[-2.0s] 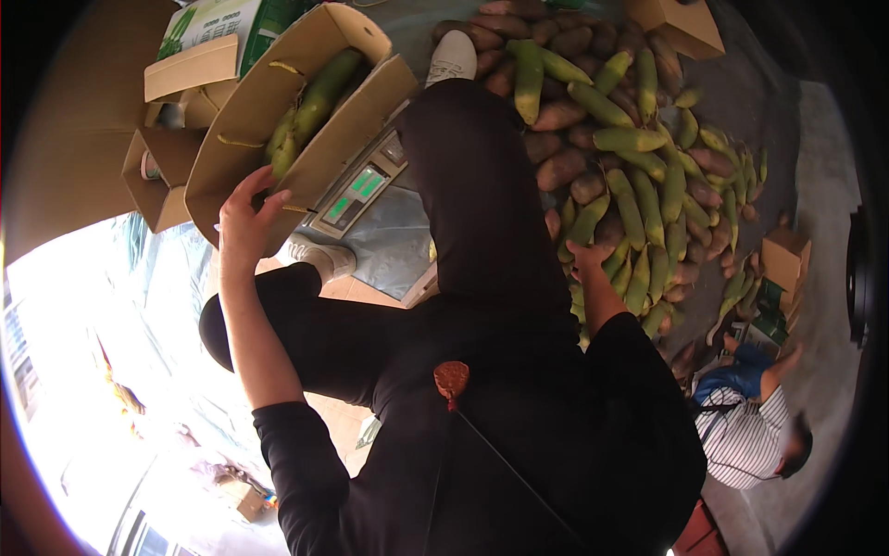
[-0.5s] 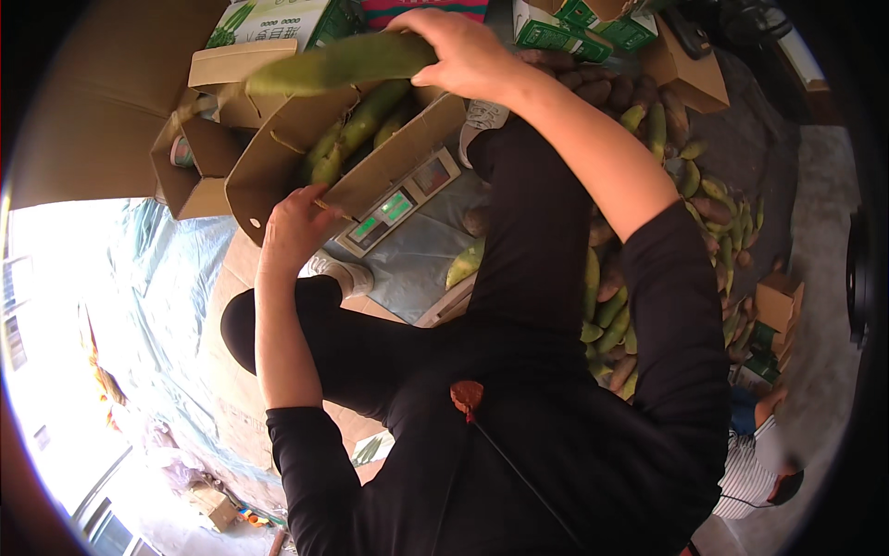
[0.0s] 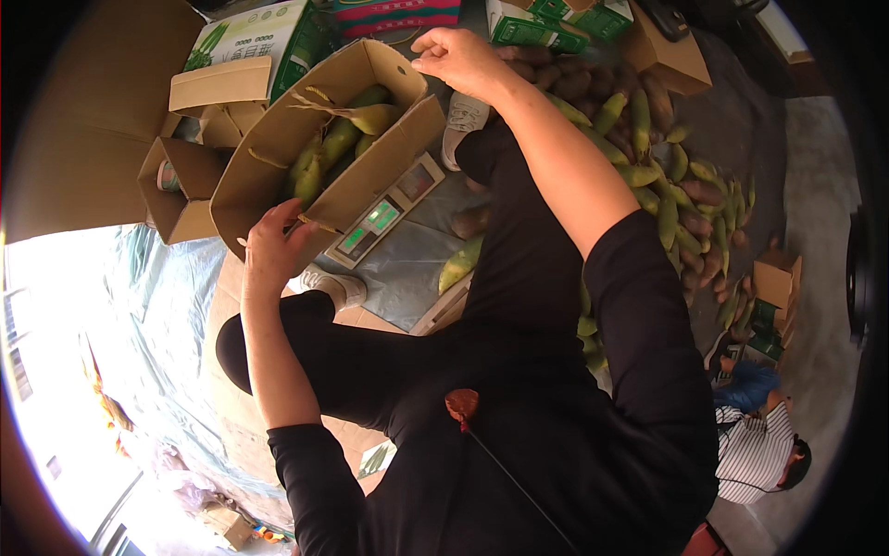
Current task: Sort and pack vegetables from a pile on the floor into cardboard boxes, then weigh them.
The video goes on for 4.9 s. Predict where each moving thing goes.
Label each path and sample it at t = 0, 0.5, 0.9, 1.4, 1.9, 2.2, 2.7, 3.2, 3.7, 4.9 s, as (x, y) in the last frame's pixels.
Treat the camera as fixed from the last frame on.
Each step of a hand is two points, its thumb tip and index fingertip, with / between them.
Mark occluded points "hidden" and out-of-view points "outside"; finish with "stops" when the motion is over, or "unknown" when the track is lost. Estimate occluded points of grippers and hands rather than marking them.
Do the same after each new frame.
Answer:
cardboard produce box with yellow rope handles: (328, 150) (328, 150) (328, 150) (328, 150) (324, 154) (324, 153) (318, 158) (229, 243) (268, 419) (359, 423)
left hand: (311, 227)/(298, 201) (315, 213)/(301, 190) (313, 213)/(300, 191) (307, 210)/(295, 188) (235, 198)/(208, 187) (216, 230)/(202, 232) (233, 225)/(239, 226) (174, 310)/(185, 314) (249, 454)/(260, 455) (365, 418)/(361, 398)
right hand: (412, 65)/(414, 48) (418, 61)/(419, 46) (421, 56)/(424, 44) (419, 56)/(421, 42) (404, 64)/(409, 44) (395, 71)/(399, 50) (392, 64)/(391, 52) (262, 114)/(264, 100) (268, 392)/(257, 357) (481, 100)/(473, 85)

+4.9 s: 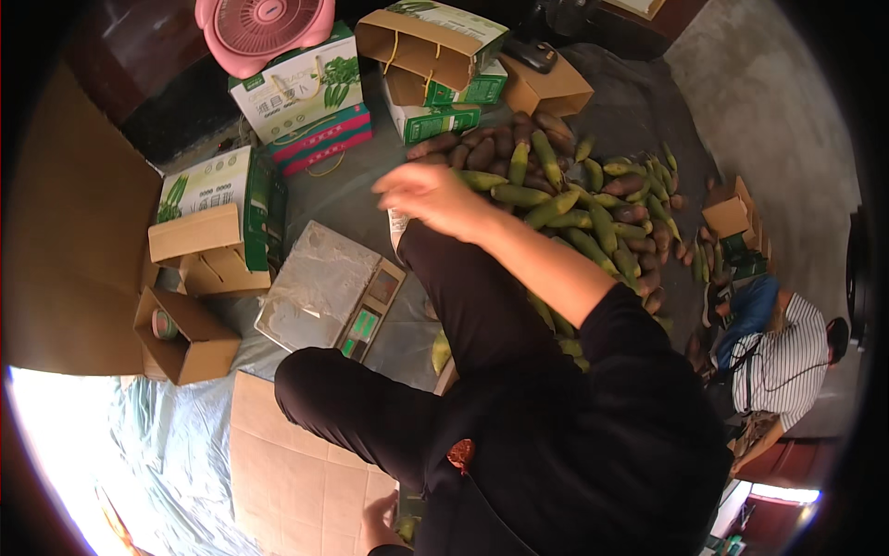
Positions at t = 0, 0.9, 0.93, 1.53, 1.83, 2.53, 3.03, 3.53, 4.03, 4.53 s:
cardboard produce box with yellow rope handles: (431, 46) (431, 46) (431, 46) (431, 46) (431, 46) (431, 46) (411, 47) (455, 72) (443, 98) (292, 223)
left hand: (412, 509)/(400, 494) (408, 499)/(407, 498) (403, 496)/(403, 498) (272, 435)/(266, 427) (274, 362)/(262, 342) (293, 356)/(280, 340) (288, 360)/(274, 348) (286, 356)/(272, 342) (293, 325)/(268, 288) (295, 313)/(281, 268)
right hand: (394, 203)/(385, 194) (498, 263)/(495, 258) (493, 262)/(490, 257) (522, 228)/(519, 217) (516, 220)/(517, 212) (466, 118)/(480, 104) (451, 63)/(455, 43) (539, 76)/(536, 63) (568, 87)/(563, 74) (393, 99)/(379, 91)

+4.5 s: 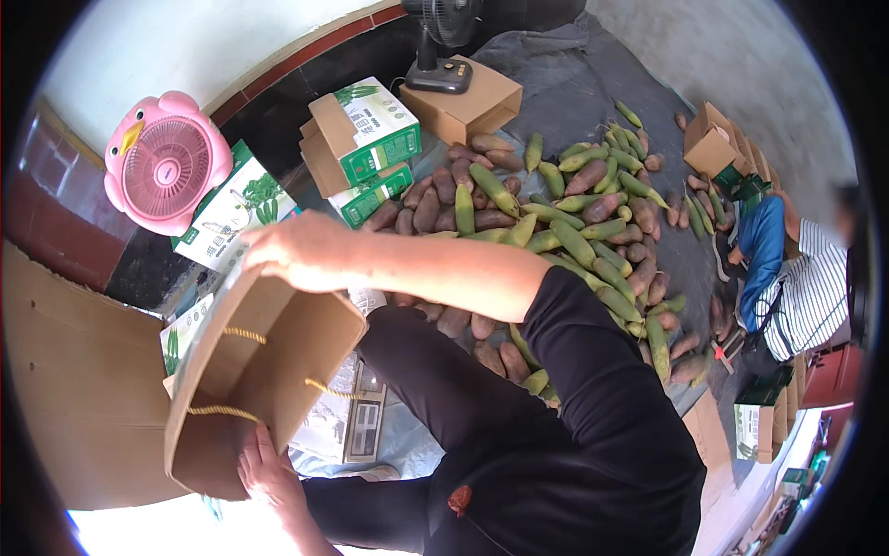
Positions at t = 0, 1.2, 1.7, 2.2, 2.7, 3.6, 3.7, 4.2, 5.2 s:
cardboard produce box with yellow rope handles: (257, 375) (288, 414) stops
green radish: hidden hidden hidden (569, 375) (561, 389) (537, 359) (525, 355) (496, 336) (497, 342)
left hand: (281, 448)/(255, 424) (291, 459)/(288, 452) (296, 452)/(293, 445) (303, 453)/(299, 442) stops
right hand: (267, 275)/(255, 269) (509, 365)/(507, 365) (511, 361)/(512, 359) (552, 342)/(551, 335) (566, 387)/(562, 375) (527, 361)/(517, 345) (515, 356)/(505, 339) (532, 354)/(529, 331) (507, 338)/(501, 329)

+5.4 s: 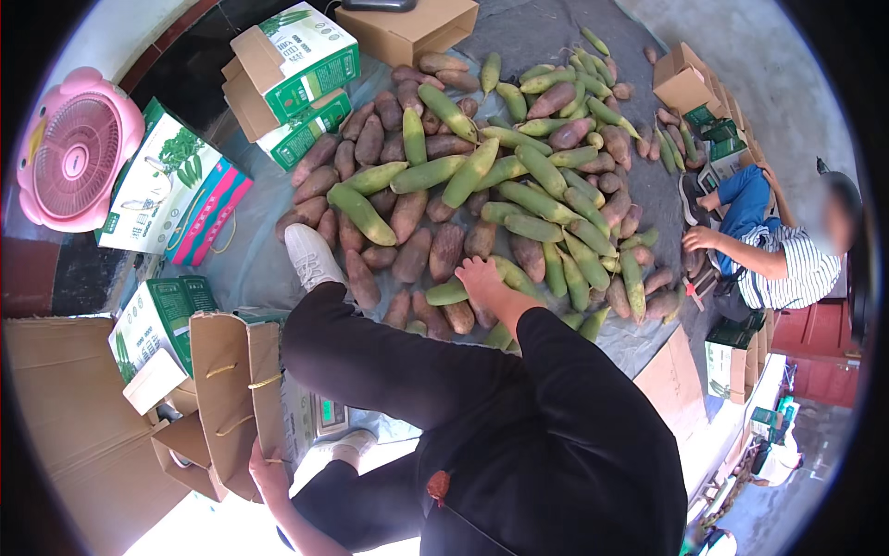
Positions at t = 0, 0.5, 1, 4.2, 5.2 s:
green radish: (460, 289) (446, 250) (180, 375) hidden hidden
left hand: (278, 453)/(266, 432) (276, 455)/(254, 431) (276, 453)/(269, 433) (276, 441)/(250, 418) (276, 447)/(255, 423)
right hand: (474, 286)/(464, 273) (469, 267)/(462, 235) (221, 330)/(184, 320) (773, 305)/(780, 289) (522, 334)/(500, 324)

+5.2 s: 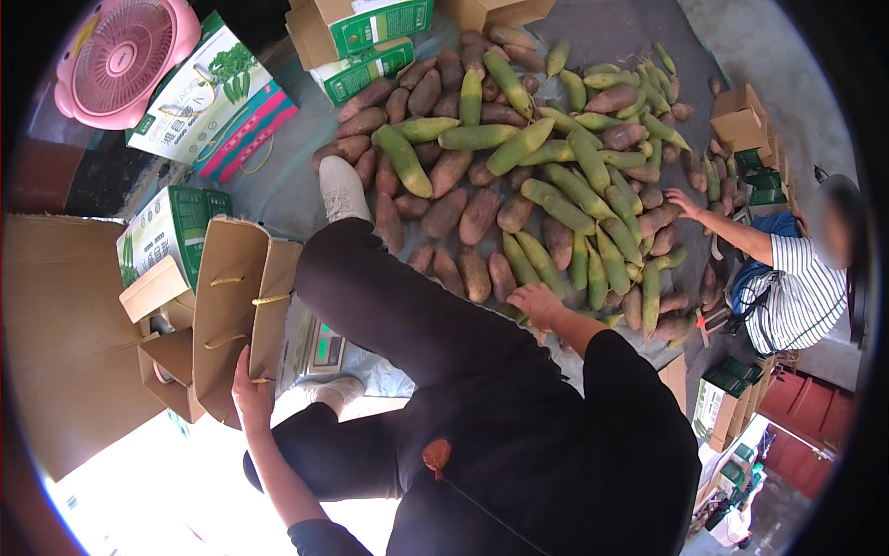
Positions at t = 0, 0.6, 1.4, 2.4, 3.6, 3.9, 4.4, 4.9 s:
green radish: hidden (562, 322) (220, 328) hidden hidden hidden hidden hidden
left hand: (262, 377)/(246, 348) (272, 373)/(264, 356) (265, 373)/(265, 355) (263, 374)/(260, 359) (260, 375)/(257, 367) (259, 378)/(256, 372) (258, 378)/(256, 370) (261, 374)/(259, 363)
right hand: (532, 316)/(512, 301) (535, 300)/(523, 286) (220, 316)/(213, 309) (463, 199)/(462, 189) (511, 258)/(518, 248) (499, 254)/(512, 242) (505, 258)/(514, 245) (518, 279)/(526, 259)

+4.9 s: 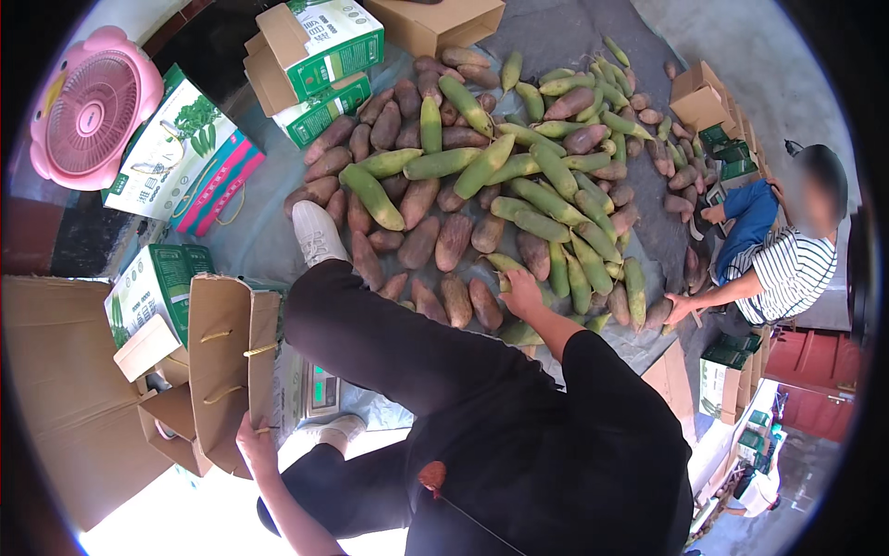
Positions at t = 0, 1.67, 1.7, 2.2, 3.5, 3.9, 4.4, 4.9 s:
green radish: (513, 289) (227, 347) (229, 344) hidden hidden hidden hidden hidden
right hand: (502, 296)/(507, 275) (203, 377)/(191, 365) (207, 377)/(195, 366) (331, 231)/(325, 215) (509, 277)/(513, 271) (521, 231)/(522, 211) (532, 239)/(527, 224) (521, 253)/(518, 228)

